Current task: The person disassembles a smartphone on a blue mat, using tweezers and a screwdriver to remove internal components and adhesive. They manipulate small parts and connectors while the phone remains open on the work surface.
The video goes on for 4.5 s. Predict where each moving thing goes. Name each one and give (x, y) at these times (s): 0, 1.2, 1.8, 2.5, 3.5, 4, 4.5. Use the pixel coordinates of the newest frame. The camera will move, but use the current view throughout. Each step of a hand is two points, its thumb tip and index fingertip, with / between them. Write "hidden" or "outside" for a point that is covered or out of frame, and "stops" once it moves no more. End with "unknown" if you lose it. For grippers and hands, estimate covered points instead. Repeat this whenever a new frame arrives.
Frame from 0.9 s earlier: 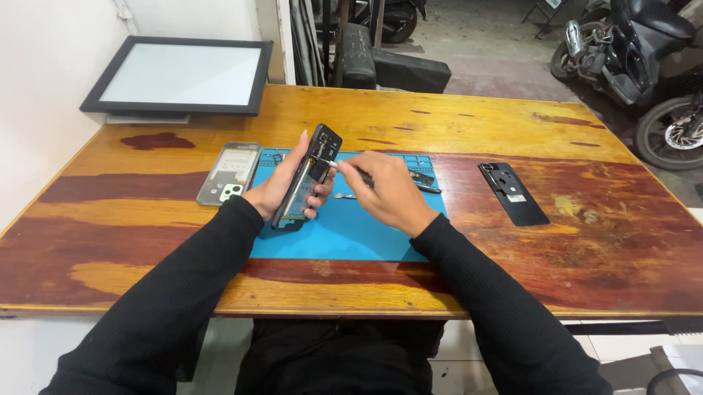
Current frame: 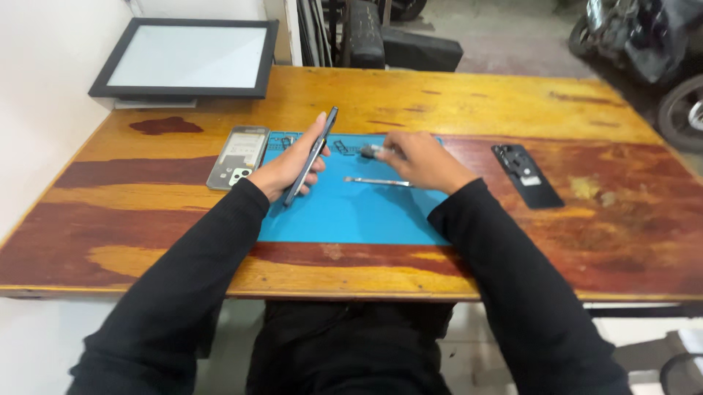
opened black smartphone: (312, 156) (301, 153) (309, 152) (302, 142) (247, 108) stops
small brush with silver and black handle: (389, 154) (405, 157) (383, 158) stops
metal pry tool: (382, 182) (382, 182) (382, 182) (383, 177) (359, 188) stops
small black phone component: (428, 157) (428, 157) (428, 157) (428, 157) (428, 157) (411, 132) (302, 158)
left hand: (321, 117)/(328, 152) (315, 111)/(319, 151) (306, 102)/(335, 155) (295, 96)/(326, 137) (211, 68)/(259, 90) (215, 67)/(261, 89) (214, 67)/(256, 87)
right hand: (377, 156)/(387, 149) (386, 168)/(392, 156) (378, 172)/(376, 162) (383, 182)/(385, 174) (417, 144)/(419, 139) (413, 140)/(417, 136) (312, 150)/(309, 151)

